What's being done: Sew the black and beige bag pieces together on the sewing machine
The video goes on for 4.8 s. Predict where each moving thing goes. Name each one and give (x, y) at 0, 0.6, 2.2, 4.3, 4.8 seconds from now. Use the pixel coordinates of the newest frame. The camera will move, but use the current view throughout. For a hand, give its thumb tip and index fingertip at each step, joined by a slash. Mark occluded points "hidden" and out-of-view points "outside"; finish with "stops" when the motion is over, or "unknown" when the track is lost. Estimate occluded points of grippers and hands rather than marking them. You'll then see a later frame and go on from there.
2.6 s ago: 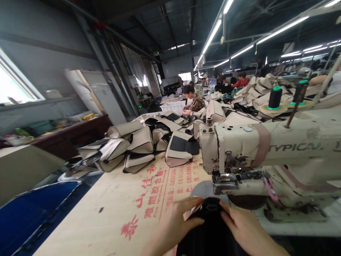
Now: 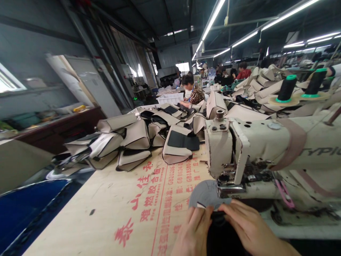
beige bag with black lining: (221, 236) (217, 241) (177, 220) (181, 213) (185, 215)
left hand: (210, 227)/(221, 212) (206, 221)/(213, 214) (218, 217)/(215, 211) (216, 182)/(210, 193) (216, 181)/(209, 192)
right hand: (229, 218)/(217, 211) (222, 211)/(218, 215) (224, 193)/(218, 200) (221, 189)/(217, 199) unknown

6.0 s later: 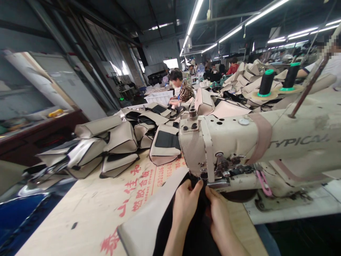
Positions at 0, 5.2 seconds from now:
beige bag with black lining: (166, 219) (157, 234)
left hand: (201, 181)/(195, 193) (166, 250)/(175, 228)

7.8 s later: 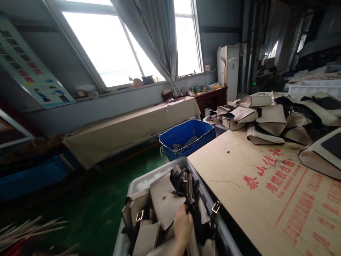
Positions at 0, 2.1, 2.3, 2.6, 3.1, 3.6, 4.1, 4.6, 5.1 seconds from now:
beige and black bag with buckle strap: (169, 199) hidden hidden hidden outside outside outside outside outside
left hand: (188, 215)/(188, 210) outside outside outside outside outside outside outside outside

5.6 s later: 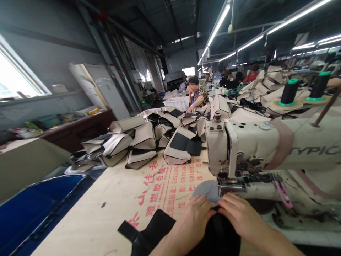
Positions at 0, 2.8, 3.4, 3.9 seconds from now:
beige and black bag with buckle strap: (205, 238) (180, 203) (180, 198) (180, 196)
left hand: (213, 213)/(216, 220) (217, 189)/(211, 189) (210, 180)/(215, 192) (209, 180)/(213, 188)
right hand: (221, 211)/(216, 212) (221, 189)/(215, 189) unknown

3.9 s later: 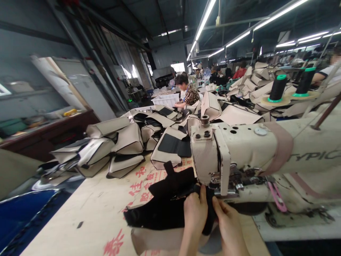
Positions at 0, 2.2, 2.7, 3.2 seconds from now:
beige and black bag with buckle strap: (168, 212) (168, 212) (168, 213) (168, 202)

